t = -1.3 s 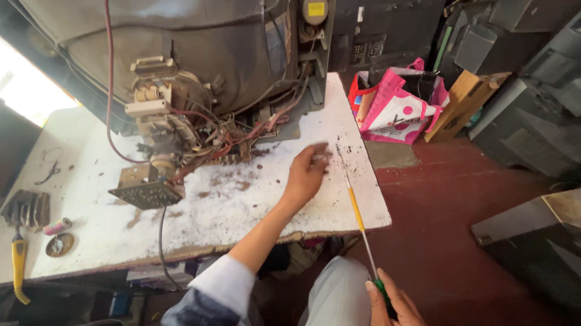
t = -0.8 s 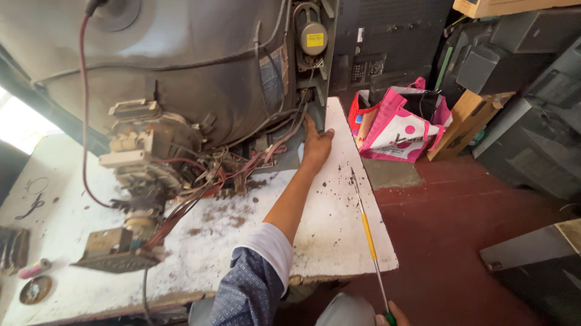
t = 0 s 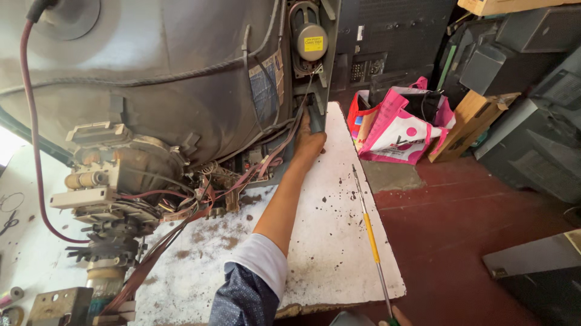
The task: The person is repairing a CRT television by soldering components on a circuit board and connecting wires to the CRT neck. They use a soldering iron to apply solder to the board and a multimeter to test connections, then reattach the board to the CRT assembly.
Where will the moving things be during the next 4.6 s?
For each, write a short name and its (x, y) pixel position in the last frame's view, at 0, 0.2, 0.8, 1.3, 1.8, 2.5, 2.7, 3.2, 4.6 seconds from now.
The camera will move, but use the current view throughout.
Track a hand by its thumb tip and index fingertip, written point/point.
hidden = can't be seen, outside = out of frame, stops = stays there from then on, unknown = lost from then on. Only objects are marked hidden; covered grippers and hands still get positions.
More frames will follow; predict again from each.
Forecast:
long screwdriver with green handle and yellow sleeve: (378, 264) (368, 250) (339, 172) (330, 159) (328, 157) (327, 157) stops
right hand: (378, 307)/(384, 295) (373, 300)/(380, 287) (351, 214)/(357, 199) (339, 195)/(343, 184) (337, 191)/(341, 180) (335, 193)/(341, 180) (335, 193)/(340, 180) (334, 191)/(339, 179) (330, 191)/(336, 181)

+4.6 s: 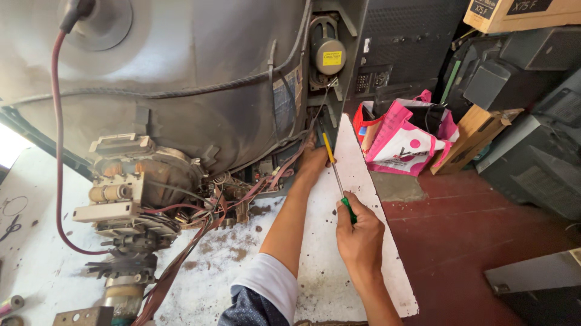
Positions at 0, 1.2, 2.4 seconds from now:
left hand: (330, 154)/(313, 126) (330, 150)/(325, 120) (339, 149)/(334, 124)

